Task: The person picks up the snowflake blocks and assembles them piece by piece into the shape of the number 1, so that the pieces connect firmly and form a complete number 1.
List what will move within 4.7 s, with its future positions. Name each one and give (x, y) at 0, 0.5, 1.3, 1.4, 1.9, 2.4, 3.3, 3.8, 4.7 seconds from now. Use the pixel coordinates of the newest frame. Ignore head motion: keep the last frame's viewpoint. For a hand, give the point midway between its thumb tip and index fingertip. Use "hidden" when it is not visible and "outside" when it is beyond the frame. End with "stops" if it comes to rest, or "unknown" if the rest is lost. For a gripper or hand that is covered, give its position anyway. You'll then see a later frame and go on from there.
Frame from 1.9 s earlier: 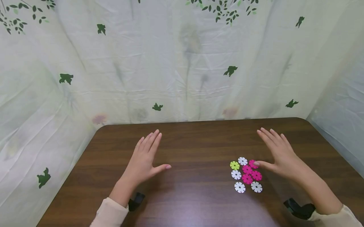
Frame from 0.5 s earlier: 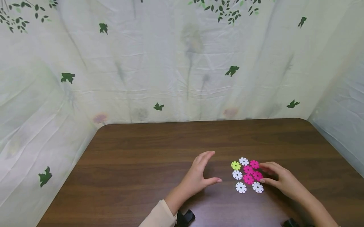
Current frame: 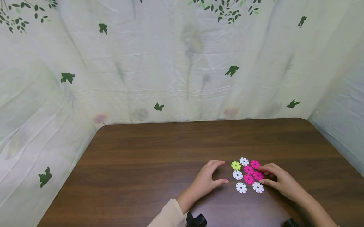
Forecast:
white snowflake block: (238, 175) (238, 175) (236, 174) (236, 173) (233, 163) (220, 153) (212, 152) stops
pink snowflake block: (258, 176) (258, 176) (258, 175) (259, 174) (256, 166) (241, 154) (222, 148) (223, 150) (220, 152)
left hand: (222, 171) (229, 174) (233, 173) (232, 172) (228, 163) (216, 154) (208, 153) stops
right hand: (252, 175) (252, 175) (252, 175) (252, 174) (250, 167) (236, 155) (218, 150) (218, 152) (215, 151)

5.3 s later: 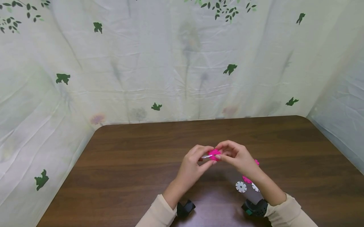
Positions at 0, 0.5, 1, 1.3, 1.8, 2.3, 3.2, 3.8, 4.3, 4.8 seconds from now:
white snowflake block: (255, 187) (255, 187) (255, 187) (255, 187) (255, 187) (257, 186) (248, 170) (229, 155) (220, 152) (217, 152)
right hand: (212, 153) (223, 153) (243, 166) (249, 173) (249, 181) (251, 186) (244, 169) (226, 156) (217, 154) (214, 154)

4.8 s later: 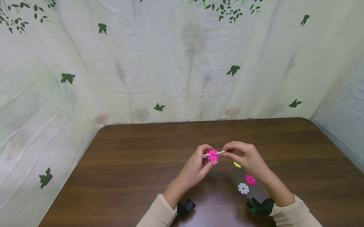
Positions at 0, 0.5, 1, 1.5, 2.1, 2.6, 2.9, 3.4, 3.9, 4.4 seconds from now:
white snowflake block: (206, 155) (204, 157) (204, 161) (203, 162) (201, 161) stops
pink snowflake block: (213, 155) (212, 155) (211, 159) (209, 160) (207, 159) stops
pink snowflake block: (251, 180) (251, 180) (251, 180) (251, 180) (251, 180) (251, 180) (251, 180) (252, 181) (251, 177) (244, 162)
right hand: (217, 155) (216, 154) (215, 154) (213, 156) (228, 155) (245, 167) (245, 176) (244, 180) (243, 175) (239, 163)

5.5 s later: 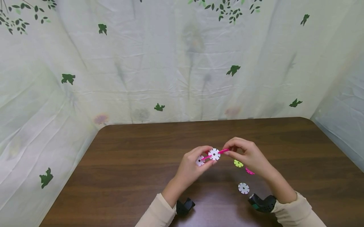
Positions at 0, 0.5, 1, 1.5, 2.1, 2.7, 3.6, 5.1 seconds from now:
pink snowflake block: (206, 158) (207, 159) (207, 159) (205, 159) (203, 162) (200, 162) stops
white snowflake block: (214, 154) (214, 156) (215, 156) (214, 157) (209, 160) (206, 159) stops
pink snowflake block: (224, 151) (224, 152) (223, 152) (222, 154) (218, 158) (214, 157) stops
right hand: (219, 153) (219, 154) (218, 155) (217, 154) (213, 156) (217, 152) (246, 157) (250, 161)

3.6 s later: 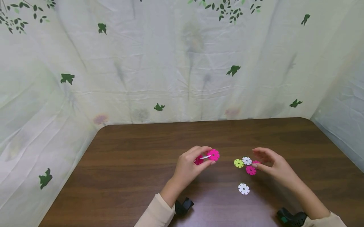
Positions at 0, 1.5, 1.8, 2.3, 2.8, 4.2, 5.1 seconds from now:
pink snowflake block: (257, 163) (257, 162) (255, 158) (244, 150) (230, 147) (222, 154) (219, 155)
right hand: (247, 157) (251, 161) (250, 158) (239, 151) (227, 149) (217, 155) (214, 153)

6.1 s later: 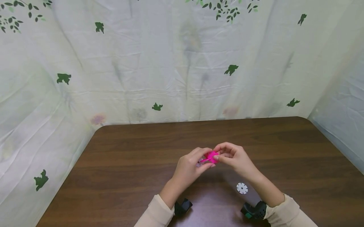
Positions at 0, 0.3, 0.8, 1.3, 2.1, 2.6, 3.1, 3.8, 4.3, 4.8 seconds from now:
white snowflake block: (244, 161) (244, 161) (244, 161) (244, 161) (244, 163) (245, 159) (236, 151) (220, 149) (218, 151) (216, 152)
right hand: (210, 155) (214, 150) (234, 148) (238, 155) (238, 163) (238, 158) (232, 151) (217, 150) (214, 153) (213, 154)

